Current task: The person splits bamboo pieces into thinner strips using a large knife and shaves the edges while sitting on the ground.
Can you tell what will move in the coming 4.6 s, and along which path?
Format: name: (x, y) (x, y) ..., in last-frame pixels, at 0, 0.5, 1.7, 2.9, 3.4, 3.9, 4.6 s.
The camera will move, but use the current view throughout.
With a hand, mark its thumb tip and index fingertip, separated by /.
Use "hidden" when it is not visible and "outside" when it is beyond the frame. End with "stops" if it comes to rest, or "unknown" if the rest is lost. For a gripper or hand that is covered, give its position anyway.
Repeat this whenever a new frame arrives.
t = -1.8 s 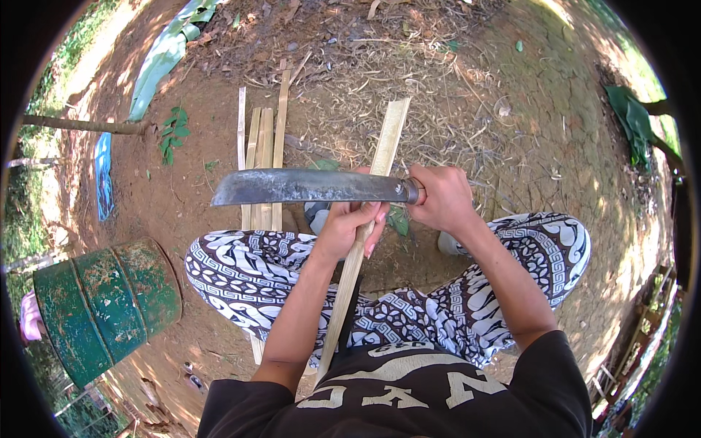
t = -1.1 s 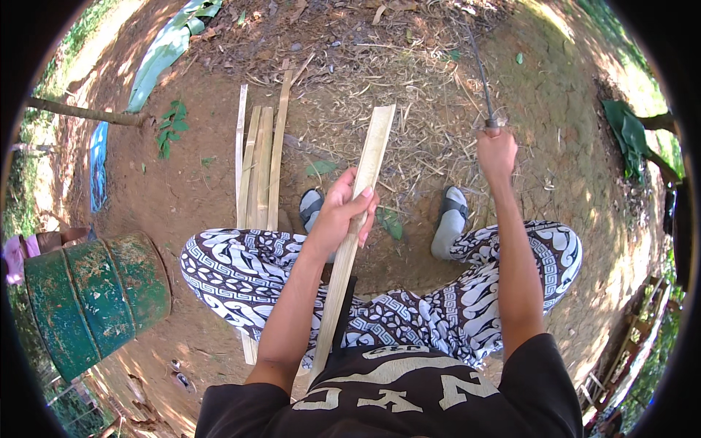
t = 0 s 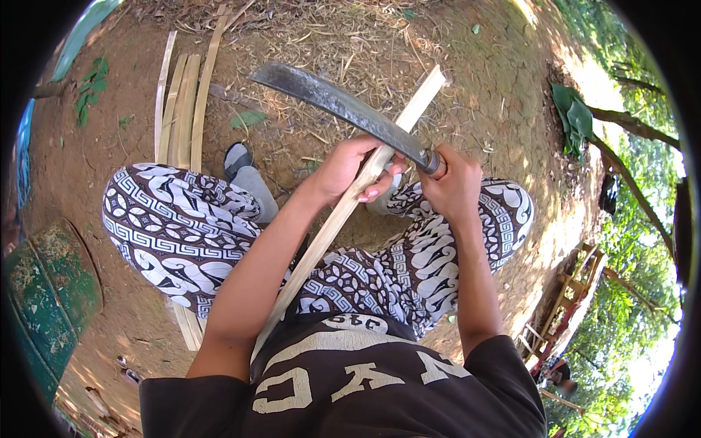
large steel machete: (356, 112) (334, 142) (439, 75) (313, 125) (391, 69) (492, 65) (300, 126)
long pale bamboo strip: (343, 210) (346, 218) (336, 215) (323, 201) (319, 217) (303, 189) (317, 188)
left hand: (384, 130)/(398, 163) (394, 138)/(396, 148) (370, 134)/(376, 156) (355, 121)/(369, 148) (360, 125)/(370, 143) (320, 102)/(329, 117) (331, 92)/(338, 112)
right hand: (422, 161)/(435, 162) (407, 180)/(418, 178) (454, 121)/(458, 120) (390, 141)/(400, 133) (425, 109)/(431, 105) (464, 99)/(464, 107) (381, 129)/(388, 120)

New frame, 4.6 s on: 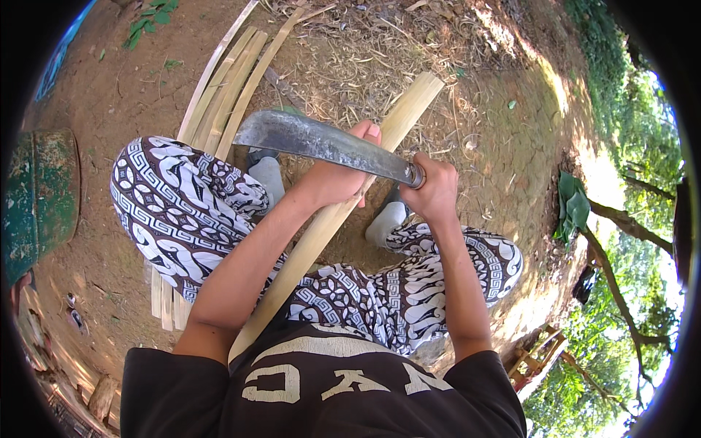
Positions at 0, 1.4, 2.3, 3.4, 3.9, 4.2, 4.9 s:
large steel machete: (334, 146) (352, 124) (520, 138) (404, 143) (437, 164) (402, 167) (456, 130)
long pale bamboo strip: (335, 214) (337, 197) (338, 211) (361, 213) (364, 214) (363, 210) (337, 206)
left hand: (382, 130)/(378, 150) (372, 128)/(381, 156) (387, 149)/(388, 167) (406, 162)/(402, 180) (405, 173)/(402, 192) (402, 173)/(396, 187) (385, 151)/(387, 167)
right hand: (407, 177)/(416, 170) (412, 174)/(421, 178) (486, 177)/(484, 186) (448, 200)/(453, 196) (448, 213)/(453, 213) (445, 208)/(452, 208) (467, 186)/(466, 190)

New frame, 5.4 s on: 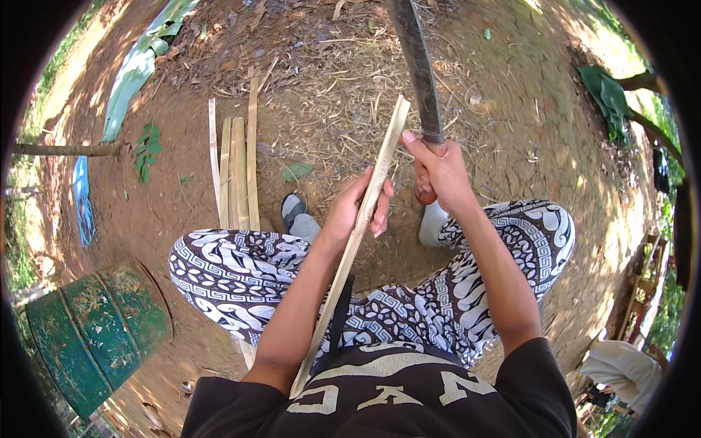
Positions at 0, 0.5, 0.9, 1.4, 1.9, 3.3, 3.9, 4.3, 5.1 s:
large steel machete: (423, 82) (454, 87) (446, 92) (311, 169) (390, 82) (358, 116) (329, 182) (328, 187) (336, 160)
long pale bamboo strip: (354, 243) (363, 250) (326, 218) (344, 218) (346, 212) (355, 190) (346, 194) (353, 202) (350, 193)
left hand: (364, 167)/(390, 193) (361, 220)/(373, 243) (327, 172)/(346, 188) (341, 173)/(357, 195) (340, 165)/(360, 189) (344, 165)/(363, 186) (341, 168)/(357, 181) (344, 165)/(360, 179) (339, 167)/(356, 180)
right hand: (407, 138)/(406, 152) (420, 134)/(431, 153) (423, 135)/(440, 161) (391, 182)/(400, 178) (426, 137)/(431, 139) (399, 169)/(415, 175) (406, 175)/(412, 168) (412, 163)/(417, 158) (418, 156)/(423, 153)

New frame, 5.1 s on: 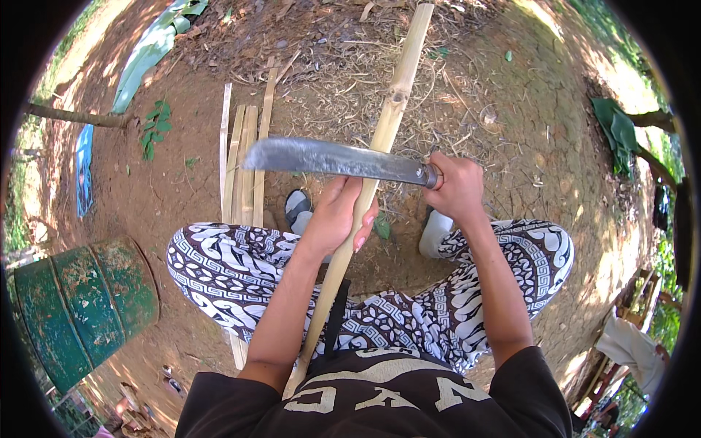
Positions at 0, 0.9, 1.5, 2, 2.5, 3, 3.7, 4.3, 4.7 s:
large steel machete: (353, 161) (443, 80) (417, 78) (556, 73) (424, 95) (310, 217) (361, 176) (491, 75) (329, 179)
long pale bamboo strip: (366, 197) (379, 213) (391, 212) (361, 208) (356, 198) (364, 191) (359, 205) (355, 203) (352, 203)
left hand: (358, 169)/(373, 184) (376, 182)/(386, 198) (392, 189)/(395, 209) (363, 179)/(374, 195) (353, 174)/(372, 185) (364, 182)/(373, 195) (360, 170)/(375, 200) (358, 176)/(369, 190) (344, 163)/(357, 179)
right hand: (434, 168)/(440, 166) (421, 134)/(426, 151) (438, 140)/(447, 150) (515, 110)/(517, 137) (436, 158)/(455, 177) (394, 219)/(398, 208) (428, 176)/(438, 171) (483, 132)/(488, 142) (411, 197)/(418, 194)

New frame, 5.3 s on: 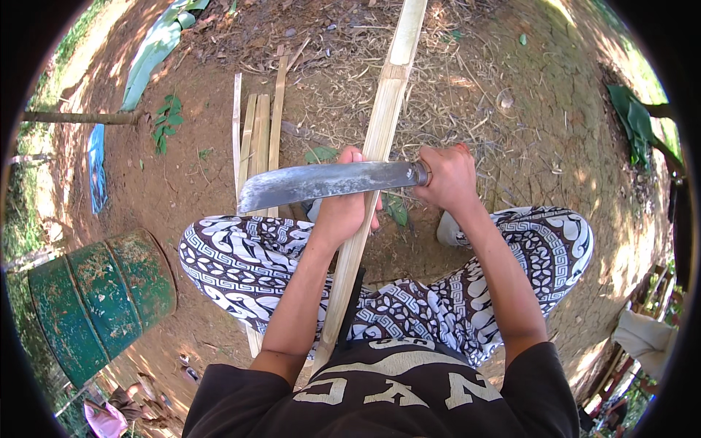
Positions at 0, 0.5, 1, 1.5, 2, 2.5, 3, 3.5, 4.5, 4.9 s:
large steel machete: (345, 178) (362, 134) (341, 174) (380, 109) (386, 122) (504, 79) (321, 195) (397, 94) (466, 71) (336, 133)
long pale bamboo strip: (368, 195) (358, 181) (377, 189) (371, 183) (378, 205) (371, 198) (361, 177) (366, 183) (370, 190) (368, 198)
left hand: (361, 154)/(370, 171) (354, 148)/(366, 156) (373, 156)/(380, 169) (375, 150)/(381, 164) (386, 161)/(390, 174) (372, 162)/(378, 176) (355, 143)/(369, 160) (362, 155)/(373, 173) (366, 152)/(378, 168) (365, 153)/(376, 158)
right hand: (421, 174)/(431, 164) (440, 161)/(447, 153) (425, 173)/(433, 169) (454, 150)/(459, 145) (459, 147)/(462, 150) (504, 125)/(505, 136) (403, 202)/(410, 194) (446, 148)/(455, 146) (458, 133)/(468, 149) (374, 196)/(395, 207)

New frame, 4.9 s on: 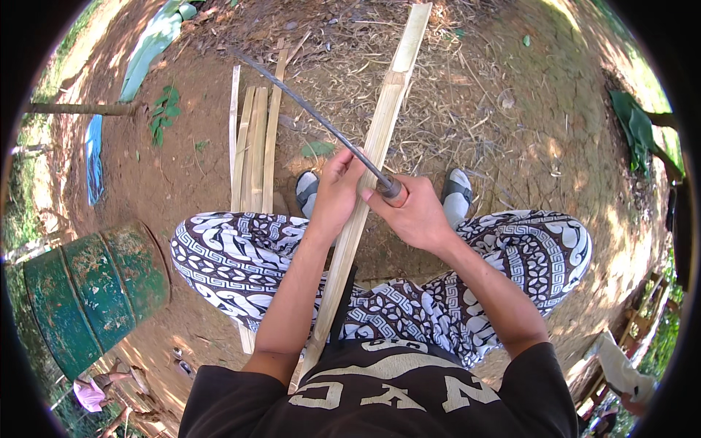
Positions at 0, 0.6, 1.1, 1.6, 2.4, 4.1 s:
large steel machete: (331, 129) (356, 111) (327, 194) (393, 88) (510, 56) (318, 196)
long pale bamboo strip: (363, 197) (355, 182) (362, 185) (364, 183) (348, 185) (368, 173)
left hand: (360, 150)/(372, 156) (349, 149)/(366, 179) (359, 155)/(369, 189) (358, 149)/(370, 180) (351, 165)/(354, 194) (357, 161)/(375, 182)
right hand: (368, 195)/(390, 207) (415, 175)/(425, 177) (413, 180)/(421, 172) (440, 145)/(447, 150) (494, 116)/(499, 125) (405, 198)/(411, 188)

